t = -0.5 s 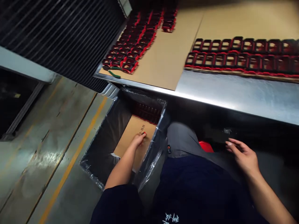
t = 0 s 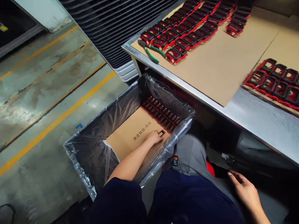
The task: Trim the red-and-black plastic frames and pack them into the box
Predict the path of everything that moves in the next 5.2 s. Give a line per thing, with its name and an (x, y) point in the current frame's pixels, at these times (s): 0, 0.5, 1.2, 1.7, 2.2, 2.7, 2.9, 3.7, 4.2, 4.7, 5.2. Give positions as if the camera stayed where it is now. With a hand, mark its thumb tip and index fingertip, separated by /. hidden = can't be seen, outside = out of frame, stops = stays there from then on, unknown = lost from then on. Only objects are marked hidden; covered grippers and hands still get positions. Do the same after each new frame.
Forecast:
red-and-black plastic frame: (161, 133) (149, 125) (164, 135) (154, 132) (251, 197) (253, 205) (250, 204) (258, 209) (253, 209) (267, 220) (266, 221)
left hand: (161, 137)/(158, 134) (150, 128)/(147, 126) (165, 138)/(163, 136) (166, 123)/(166, 124) (267, 181)/(253, 184) (263, 190)/(247, 187) (254, 183)/(242, 183) outside/(246, 192) (251, 222)/(250, 189) (245, 218)/(278, 208) (240, 217)/(274, 198)

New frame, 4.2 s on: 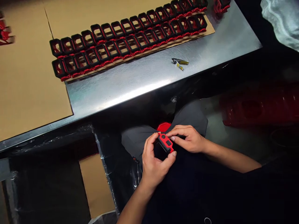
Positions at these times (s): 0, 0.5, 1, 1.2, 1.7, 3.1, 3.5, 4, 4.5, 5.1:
red-and-black plastic frame: (165, 144) (167, 145) (168, 145) (168, 144) (173, 153) (165, 144) (157, 147) (161, 150) (171, 146) (171, 146)
metal nail clipper: (178, 63) (178, 63) (178, 63) (178, 63) (178, 63) (178, 63) (178, 63) (182, 66) (183, 148) (182, 148)
left hand: (172, 150)/(158, 134) (170, 150)/(161, 135) (170, 153)/(148, 138) (170, 153)/(149, 139) (173, 159)/(158, 149) (173, 153)/(157, 134) (164, 154)/(151, 137) (167, 157)/(151, 139) (174, 155)/(162, 136) (175, 155)/(163, 136)
right hand: (171, 138)/(165, 138) (172, 142)/(166, 139) (170, 147)/(169, 145) (170, 152)/(170, 148) (183, 155)/(173, 150) (169, 150)/(165, 155) (177, 75)/(182, 62) (184, 74)/(184, 69) (182, 156)/(182, 156) (182, 156)/(183, 156)

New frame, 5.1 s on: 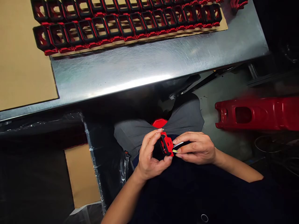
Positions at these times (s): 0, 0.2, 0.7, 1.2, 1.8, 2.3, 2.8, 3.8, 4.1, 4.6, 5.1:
red-and-black plastic frame: (167, 144) (167, 143) (167, 144) (165, 145) (153, 147) (149, 151) (162, 150) (165, 153) (165, 154) (162, 148) (159, 145)
metal nail clipper: (179, 147) (179, 147) (178, 147) (177, 148) (178, 126) (187, 54) stops
left hand: (170, 153)/(161, 133) (170, 152)/(161, 133) (172, 154)/(161, 134) (171, 158)/(160, 135) (165, 159)/(146, 138) (160, 160)/(137, 146) (167, 156)/(155, 151) (169, 157)/(161, 153) (170, 158)/(161, 151) (168, 158)/(150, 142) (169, 160)/(150, 136)
right hand: (177, 155)/(178, 155) (178, 155)/(179, 155) (179, 154)/(178, 153) (178, 154)/(175, 153) (179, 130)/(180, 131) (187, 65)/(192, 57) (165, 147)/(160, 148) (171, 150)/(181, 156) (171, 152)/(169, 158) (168, 150)/(166, 149) (168, 139)/(163, 146)

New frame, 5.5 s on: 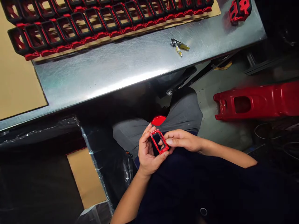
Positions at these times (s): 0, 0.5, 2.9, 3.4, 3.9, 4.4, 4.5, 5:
red-and-black plastic frame: (235, 12) (235, 12) outside (159, 101) (153, 144) (150, 147) (153, 151) (155, 152)
red-and-black plastic frame: (244, 7) (244, 7) outside (171, 104) (159, 127) (164, 133) (163, 133) (160, 137)
left hand: (168, 153)/(150, 133) (168, 149)/(152, 131) (141, 115)/(137, 123) (133, 134)/(126, 117) (152, 136)/(151, 121) (154, 137)/(153, 129) (156, 138)/(158, 131) (163, 145)/(158, 132)
right hand: (166, 142)/(159, 146) (165, 147)/(160, 142) (225, 26)/(231, 12) (167, 104)/(162, 91) (158, 147)/(148, 131) (165, 147)/(160, 121) (163, 149)/(158, 122) (161, 147)/(154, 124)

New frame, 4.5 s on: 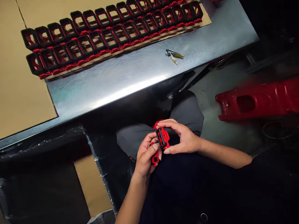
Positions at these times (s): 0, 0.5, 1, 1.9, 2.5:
red-and-black plastic frame: (163, 138) (161, 142) (162, 143) (158, 144) (163, 148)
left hand: (157, 143)/(159, 136) (164, 149)/(159, 136) (163, 151)/(157, 139) (166, 156)/(149, 133) (169, 155)/(153, 136)
right hand: (164, 153)/(158, 127) (163, 152)/(154, 129) (167, 138)/(163, 145) (165, 155)/(161, 155) (171, 146)/(162, 142)

